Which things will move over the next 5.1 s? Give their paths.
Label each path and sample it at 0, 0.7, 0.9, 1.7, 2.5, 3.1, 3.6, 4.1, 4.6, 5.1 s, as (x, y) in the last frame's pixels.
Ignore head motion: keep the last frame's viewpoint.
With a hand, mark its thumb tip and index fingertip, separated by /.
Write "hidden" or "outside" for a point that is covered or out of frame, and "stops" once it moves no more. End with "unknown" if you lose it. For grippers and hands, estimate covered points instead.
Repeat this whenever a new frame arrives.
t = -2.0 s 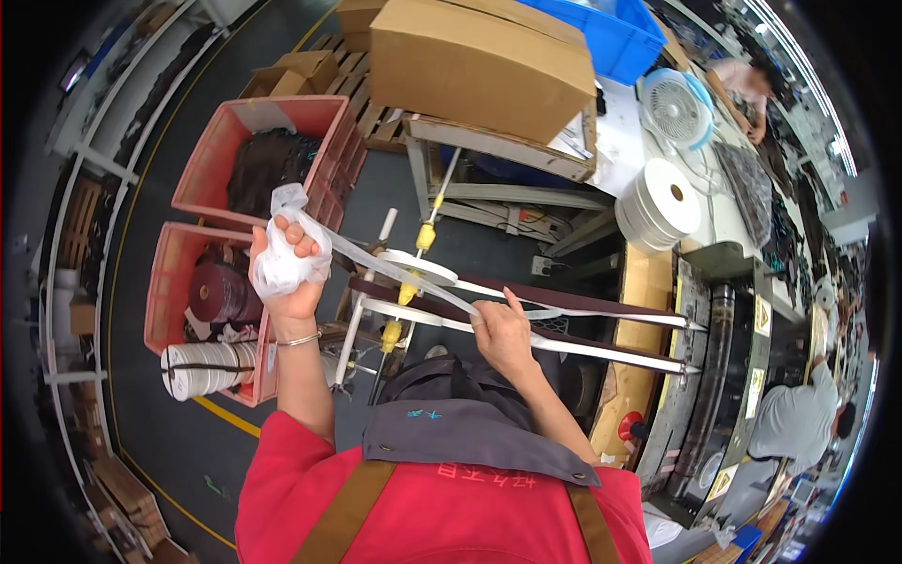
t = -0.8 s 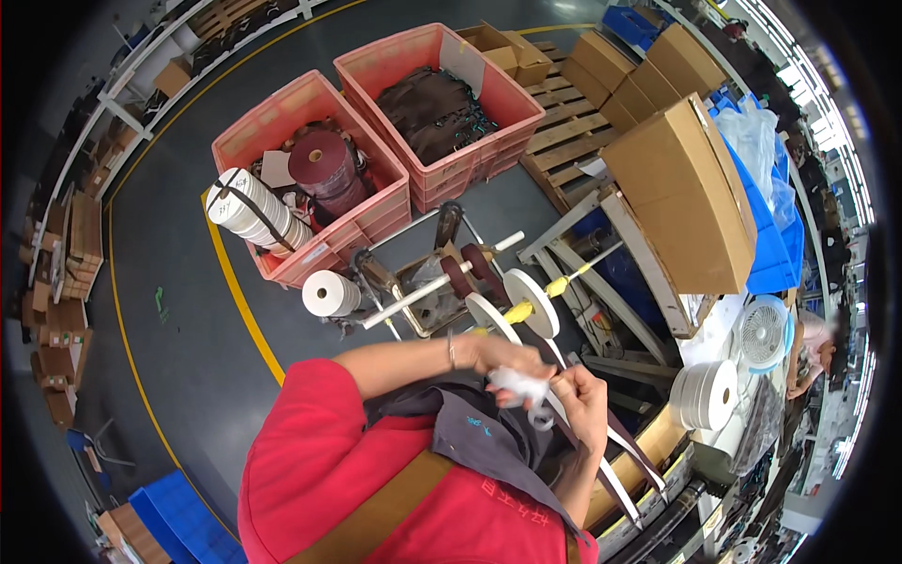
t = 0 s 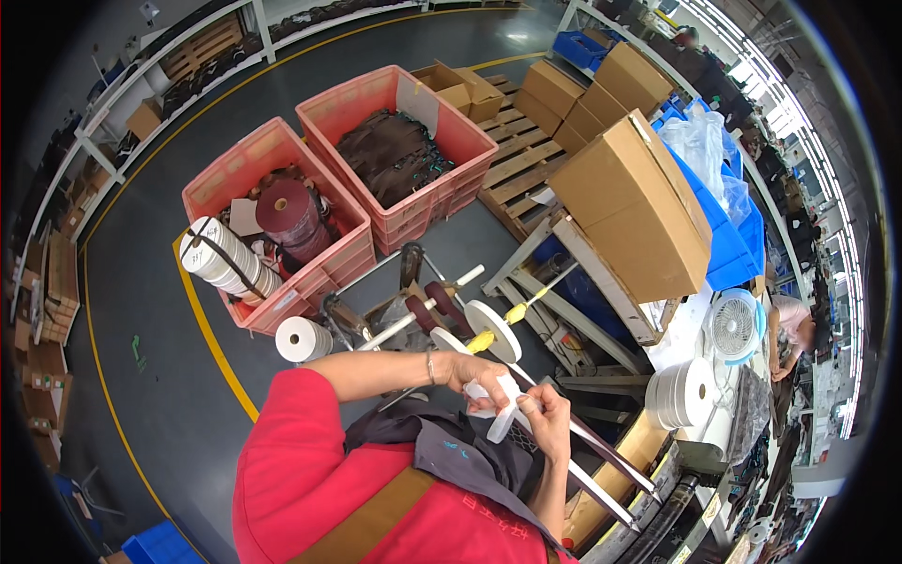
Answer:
bundle of translucent white backing strip: (493, 398) (451, 316) (453, 297) (480, 275) (470, 255) (499, 394) (512, 408) (502, 297) (509, 393) (531, 375)
left hand: (503, 406)/(498, 414) (439, 287)/(454, 299) (444, 260)/(446, 273) (471, 232)/(485, 247) (468, 215)/(469, 227) (513, 384)/(507, 397) (550, 372)/(523, 420) (509, 281)/(532, 274) (520, 384)/(521, 398) (534, 364)/(520, 372)
right hand: (522, 399)/(526, 401) (564, 488)/(566, 489) (581, 517)/(598, 515) (563, 495)/(568, 490) (548, 405)/(586, 386) (549, 391)/(544, 398) (544, 390)/(553, 403) (539, 387)/(543, 388) (541, 389)/(543, 392) (512, 388)/(520, 400)

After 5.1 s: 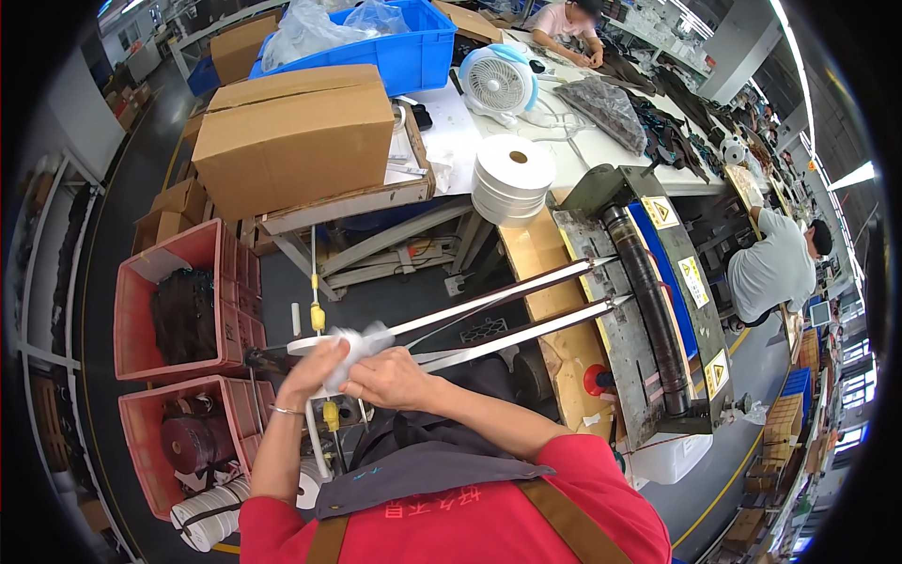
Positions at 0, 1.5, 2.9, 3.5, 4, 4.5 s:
bundle of translucent white backing strip: (355, 352) (351, 383) (315, 371) (395, 373) (331, 379) (366, 401)
left hand: (347, 343)/(358, 354) (341, 369)/(362, 370) (297, 352)/(298, 361) (382, 358)/(397, 365) (311, 348)/(311, 357) (367, 362)/(376, 359)
right hand: (348, 384)/(369, 379) (404, 332)/(401, 320) (406, 335)/(405, 328) (355, 433)/(370, 424) (391, 351)/(393, 315) (352, 364)/(369, 364)

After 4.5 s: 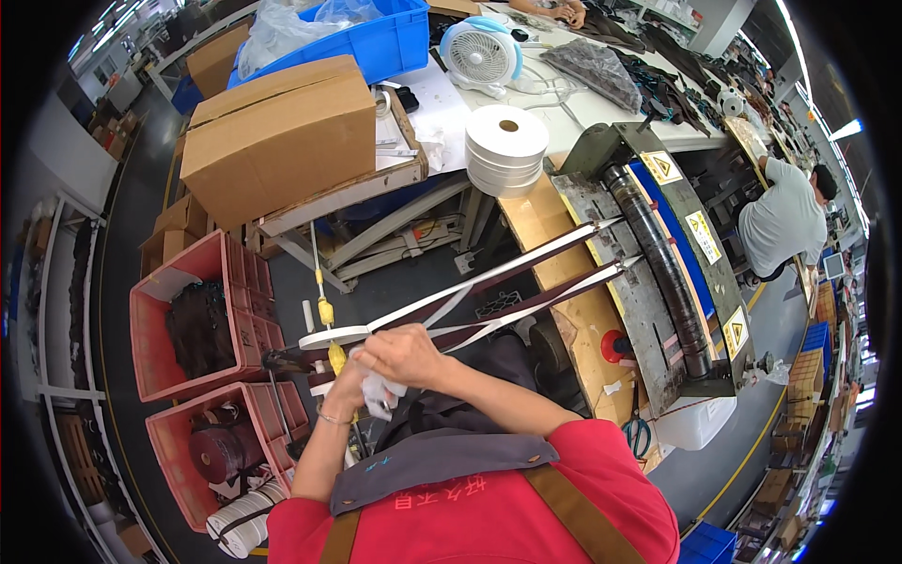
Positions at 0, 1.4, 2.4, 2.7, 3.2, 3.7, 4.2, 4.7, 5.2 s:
bundle of translucent white backing strip: (379, 391) (356, 327) (300, 336) (292, 323) (378, 386) (290, 365) (367, 375) (333, 389) (303, 329)
left hand: (377, 351)/(386, 347) (366, 331)/(366, 328) (279, 328)/(289, 308) (295, 313)/(295, 294) (380, 379)/(389, 368) (267, 365)/(288, 347) (371, 347)/(382, 358) (308, 388)/(334, 378) (311, 322)/(320, 321)
right hand: (360, 355)/(377, 353) (367, 367)/(386, 363) (386, 348)/(385, 333) (381, 358)/(387, 353) (378, 349)/(392, 349) (383, 354)/(377, 333) (369, 378)/(388, 372) (385, 359)/(398, 356) (381, 386)/(393, 380)

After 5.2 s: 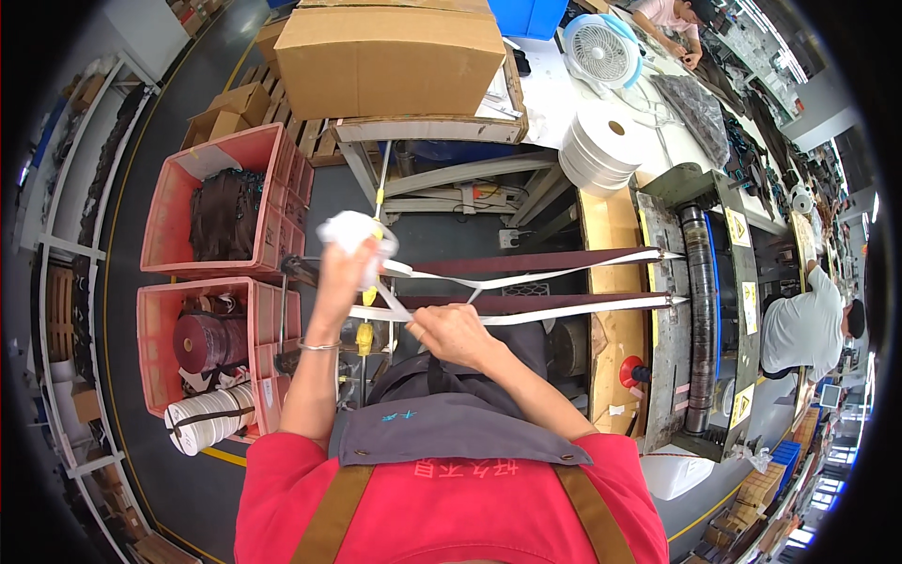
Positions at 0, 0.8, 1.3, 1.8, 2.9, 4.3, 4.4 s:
bundle of translucent white backing strip: (355, 243) (366, 328) (301, 233) (421, 353) (311, 248) (423, 262) (428, 271)
left hand: (370, 238)/(377, 239) (348, 325)/(373, 308) (292, 227)/(299, 192) (420, 351)/(437, 350) (327, 243)/(325, 221) (434, 254)/(431, 262) (443, 266)/(441, 283)
right hand: (413, 327)/(427, 326) (429, 303)/(430, 280) (420, 316)/(429, 309) (429, 304)/(445, 311) (414, 335)/(426, 327) (435, 305)/(446, 303) (435, 305)/(448, 304)

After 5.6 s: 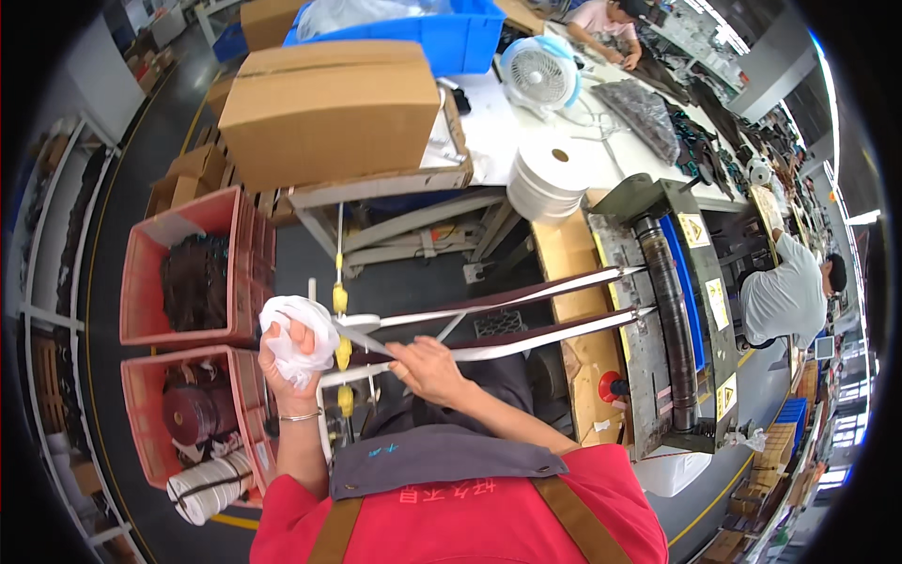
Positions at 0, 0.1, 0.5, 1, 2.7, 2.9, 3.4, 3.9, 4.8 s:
bundle of translucent white backing strip: (299, 337) (295, 318) (381, 363) (351, 348) (362, 314) (374, 369) (327, 346) (380, 346) (319, 328)
left hand: (266, 329)/(281, 326) (272, 311)/(287, 300) (387, 333)/(401, 349) (330, 331)/(351, 334) (366, 311)/(370, 310) (345, 332)/(384, 348) (289, 338)/(321, 343) (392, 333)/(393, 346) (287, 314)/(311, 297)
right hand: (392, 366)/(394, 350) (392, 365)/(398, 357) (386, 346)/(404, 344) (397, 329)/(407, 331) (368, 363)/(380, 355) (377, 334)/(394, 332) (405, 341)/(409, 328) (376, 367)/(396, 363) (408, 355)/(412, 347)

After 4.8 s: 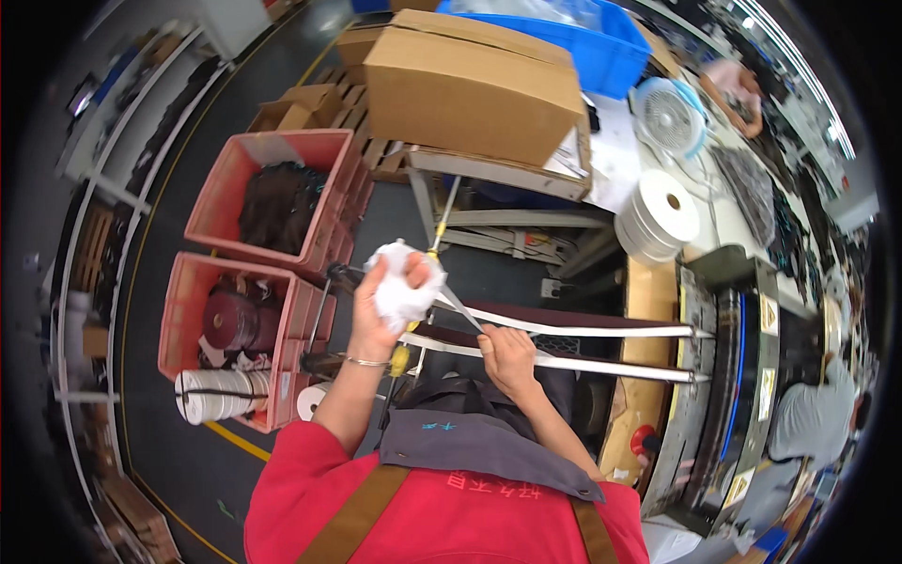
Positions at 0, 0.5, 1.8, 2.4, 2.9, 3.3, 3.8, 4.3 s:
bundle of translucent white backing strip: (403, 285) (460, 370) (451, 364) (416, 329) (375, 296) (362, 287) (374, 268) (419, 318)
left hand: (378, 260)/(406, 253) (466, 319)/(475, 367) (475, 322)/(479, 357) (415, 324)/(434, 316) (353, 280)/(376, 291) (336, 274)/(360, 279) (395, 268)/(399, 248) (400, 297)/(423, 296)

